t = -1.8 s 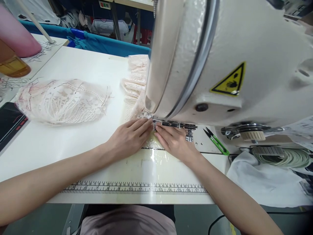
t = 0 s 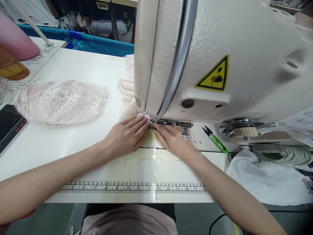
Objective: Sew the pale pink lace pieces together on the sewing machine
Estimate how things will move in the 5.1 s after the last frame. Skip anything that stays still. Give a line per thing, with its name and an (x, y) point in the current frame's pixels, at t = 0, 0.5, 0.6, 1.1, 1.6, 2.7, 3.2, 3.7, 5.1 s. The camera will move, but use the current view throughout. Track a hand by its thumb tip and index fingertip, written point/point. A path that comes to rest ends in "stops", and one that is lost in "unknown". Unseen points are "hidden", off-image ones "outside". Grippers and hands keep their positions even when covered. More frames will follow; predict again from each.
pale pink lace piece: (63, 103) (63, 103) (63, 103) (63, 103) (63, 103) (63, 103) (63, 103) (63, 103) (49, 99)
left hand: (145, 134)/(150, 124) (146, 134)/(150, 124) (146, 134)/(150, 124) (146, 134)/(151, 123) (145, 134)/(150, 124) (144, 133)/(150, 121) (144, 133)/(150, 120) (144, 133)/(149, 121) (91, 102)/(92, 100)

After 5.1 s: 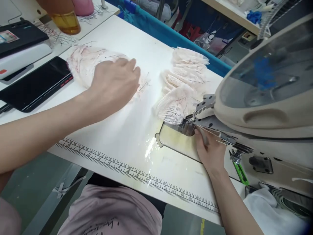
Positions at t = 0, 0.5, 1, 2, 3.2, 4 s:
pale pink lace piece: (104, 67) (110, 79) (167, 160) (182, 146) (186, 136) (178, 136)
left hand: (143, 84)/(139, 82) (115, 67)/(117, 68) (176, 163)/(172, 158) (176, 141)/(189, 133) (174, 152)/(183, 144) (180, 141)/(186, 130)

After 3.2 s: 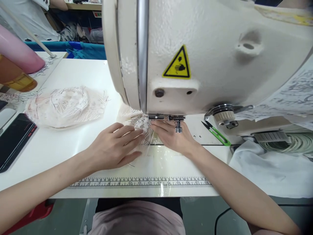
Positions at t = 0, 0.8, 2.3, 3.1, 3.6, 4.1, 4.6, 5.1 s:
pale pink lace piece: (137, 129) (135, 133) (134, 124) (132, 121) stops
green thread snips: (216, 133) (216, 133) (209, 132) (158, 123) (159, 123) (158, 122) stops
left hand: (139, 148)/(145, 137) (146, 135)/(149, 124) (143, 138)/(148, 126) stops
right hand: (162, 128)/(152, 126) (155, 130)/(150, 130) (209, 139)/(203, 127) (152, 128)/(153, 118) (151, 127)/(153, 118) (149, 126)/(152, 118) stops

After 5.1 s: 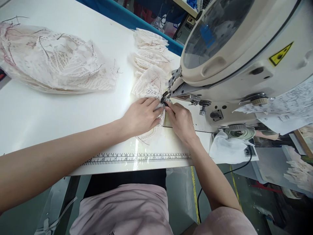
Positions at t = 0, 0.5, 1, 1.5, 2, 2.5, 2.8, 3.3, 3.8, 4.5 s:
pale pink lace piece: (149, 100) (149, 100) (149, 100) (150, 102) (152, 104) (152, 105) (153, 104) (153, 104) (156, 104) (159, 100)
green thread snips: (168, 106) (167, 106) (168, 107) (186, 112) (196, 112) stops
left hand: (160, 117)/(163, 107) (160, 117)/(163, 107) (160, 117)/(163, 108) (161, 118)/(164, 108) (162, 117)/(165, 108) (162, 116)/(166, 108) (162, 116)/(167, 108) (162, 117)/(167, 108) (167, 118)/(165, 111) (158, 114)/(157, 114)
right hand: (168, 108)/(164, 101) (168, 107)/(164, 101) (169, 110)/(165, 104) (184, 112)/(182, 105) (174, 113)/(163, 108) (173, 114)/(162, 109) (175, 113)/(165, 110) (175, 113)/(167, 109) (175, 114)/(167, 110) (172, 115)/(164, 115)

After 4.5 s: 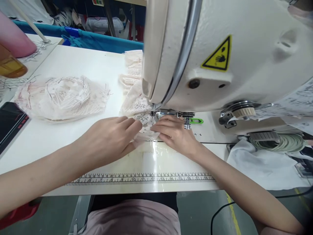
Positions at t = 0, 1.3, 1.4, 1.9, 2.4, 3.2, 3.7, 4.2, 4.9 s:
pale pink lace piece: (139, 116) (139, 113) (139, 113) (139, 111) (138, 110) (138, 108) (136, 106) stops
left hand: (134, 133)/(136, 132) (142, 128)/(154, 122) (143, 128)/(154, 121) (142, 128)/(155, 120) (140, 127)/(151, 121) (139, 123)/(148, 118) (145, 127)/(148, 117) (142, 128)/(150, 119) (142, 126)/(149, 126)
right hand: (159, 129)/(151, 130) (159, 128)/(151, 131) (159, 128)/(152, 130) (162, 126)/(157, 127) (161, 128)/(152, 127) (156, 127)/(151, 127) (160, 126)/(154, 126) (160, 125)/(151, 122) (160, 123)/(154, 120)

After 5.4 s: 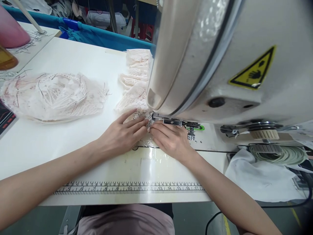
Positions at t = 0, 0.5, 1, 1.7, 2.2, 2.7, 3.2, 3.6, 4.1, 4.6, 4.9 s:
left hand: (141, 131)/(146, 130) (142, 137)/(136, 141) (144, 142)/(152, 130) (144, 141)/(152, 128) (144, 139)/(153, 127) (144, 139)/(153, 126) (145, 140)/(154, 131) (145, 136)/(147, 133) (144, 133)/(148, 128) (145, 135)/(152, 127) (145, 134)/(152, 126)
right hand: (157, 131)/(151, 131) (148, 143)/(150, 143) (152, 143)/(148, 144) (149, 143)/(148, 144) (153, 140)/(150, 142) (158, 137)/(153, 138) (161, 135)/(154, 134) (157, 135)/(150, 136) (155, 136)/(151, 132) (157, 135)/(154, 129) (158, 133)/(156, 125)

